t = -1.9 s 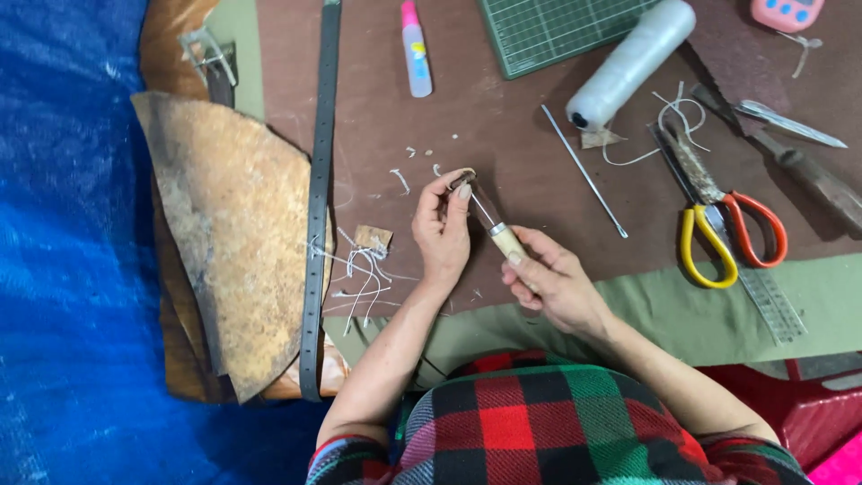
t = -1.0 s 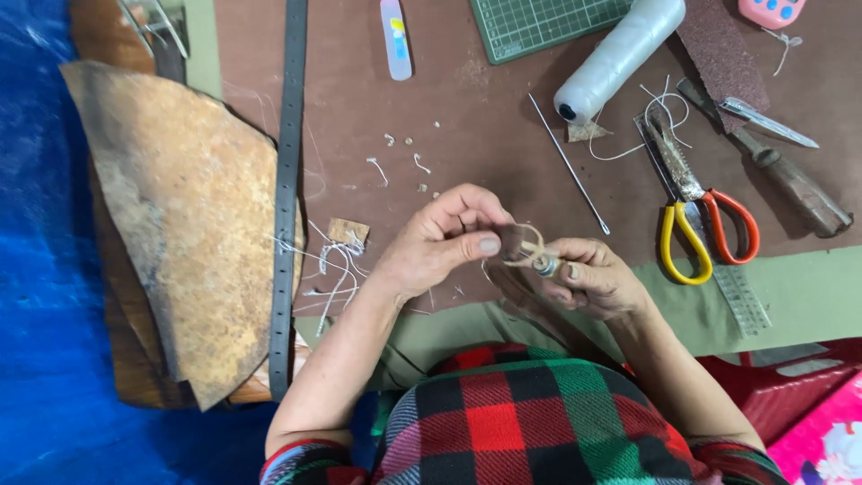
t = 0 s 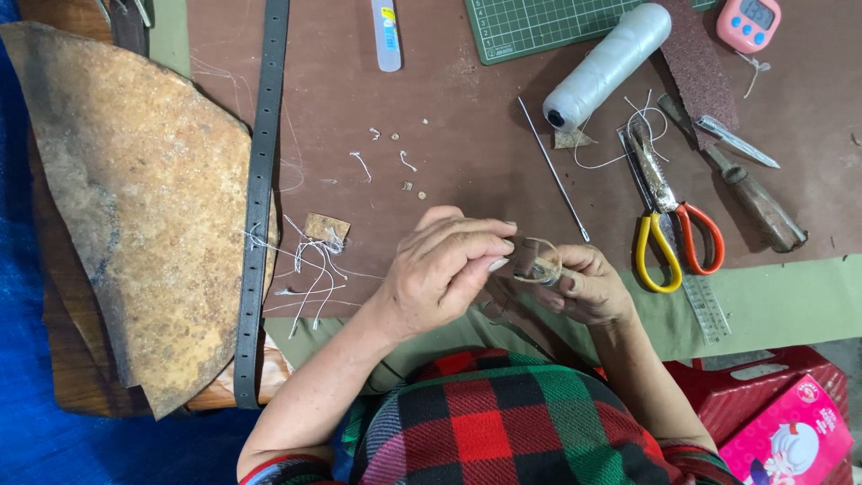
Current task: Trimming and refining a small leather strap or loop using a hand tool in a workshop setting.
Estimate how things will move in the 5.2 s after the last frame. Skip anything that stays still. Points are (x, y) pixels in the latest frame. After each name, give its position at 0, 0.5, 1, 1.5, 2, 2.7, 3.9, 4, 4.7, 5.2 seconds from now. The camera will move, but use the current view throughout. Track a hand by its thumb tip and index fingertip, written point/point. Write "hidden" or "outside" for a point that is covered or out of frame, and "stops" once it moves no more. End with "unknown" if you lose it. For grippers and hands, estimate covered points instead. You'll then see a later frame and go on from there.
awl with light wooden handle: (552, 273) (556, 276) (558, 281) (552, 269) (521, 209) (464, 164) hidden hidden (485, 187) (482, 176)
brown leather strap with buckle: (515, 296) (515, 298) (517, 303) (529, 290) (525, 274) (529, 275) (552, 296) (549, 296) (583, 307) (575, 296)
large file with dark wooden handle: (734, 175) (734, 175) (734, 175) (734, 175) (734, 175) (734, 175) (734, 175) (734, 175) (737, 177) (738, 202)
left hand: (501, 257)/(508, 249) (491, 251)/(500, 245) (492, 258)/(501, 251) (502, 245)/(500, 225) (473, 194)/(471, 195) (457, 188)/(453, 171) (474, 214)/(459, 223) (460, 221)/(452, 238) (511, 196)/(507, 178) (506, 186)/(507, 169)
right hand: (561, 284)/(533, 261) (564, 284)/(533, 258) (566, 294)/(546, 269) (565, 279)/(549, 256) (526, 207)/(517, 203) (466, 166)/(493, 179) (428, 148)/(432, 121) (434, 141)/(435, 115) (757, 205)/(786, 180) (747, 239)/(769, 222)

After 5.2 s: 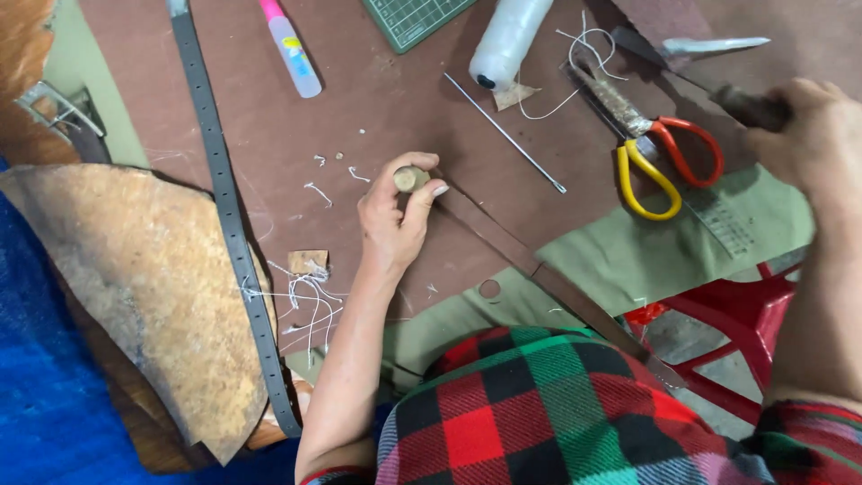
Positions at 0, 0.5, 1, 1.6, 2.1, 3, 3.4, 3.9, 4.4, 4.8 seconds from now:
brown leather strap with buckle: (536, 268) (548, 272) (545, 273) (527, 279) (517, 282) (501, 286) (503, 292) (504, 293) (516, 299) (521, 294)
large file with dark wooden handle: (727, 97) (697, 140) (674, 172) (585, 163) (590, 137) (552, 204) (676, 156) (499, 190) (684, 21) outside
silver pen: (715, 44) (716, 66) (700, 90) stops
left hand: (435, 181)/(430, 165) (437, 177)/(431, 161) (439, 181)/(432, 164) (442, 185)/(428, 164) (439, 183)/(432, 166) (434, 189)/(423, 187) (439, 188)/(434, 173) (424, 193)/(428, 176) (435, 185)/(429, 167) (437, 183)/(431, 167)
right hand: (746, 135)/(767, 108) (722, 170)/(719, 148) (748, 246)/(696, 220) (535, 195)/(541, 153) (594, 159)/(602, 133) (581, 213)/(550, 194) (629, 216)/(610, 203) (597, 217)/(544, 171) (699, 29)/outside outside

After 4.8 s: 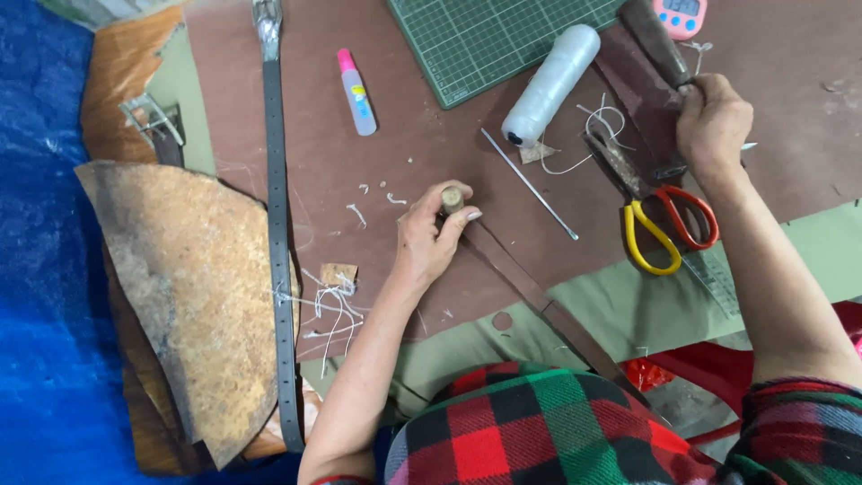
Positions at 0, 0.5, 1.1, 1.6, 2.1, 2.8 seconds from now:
awl with light wooden handle: (451, 199) (452, 200) (457, 206) (458, 207) (498, 230) (520, 254)
brown leather strap with buckle: (541, 303) (549, 293) (529, 295) (511, 290) (529, 290) (531, 289)
large file with dark wooden handle: (686, 85) (709, 102) (619, 126) stops
left hand: (472, 208)/(467, 194) (473, 208)/(469, 194) (475, 215)/(469, 196) (412, 226)/(406, 208) (454, 232)/(442, 216) (468, 227)/(459, 207)
right hand: (694, 89)/(690, 80) (716, 83)/(711, 79) (586, 96)/(576, 76) (458, 214)/(456, 200) (512, 252)/(516, 238) (541, 289)/(551, 280)

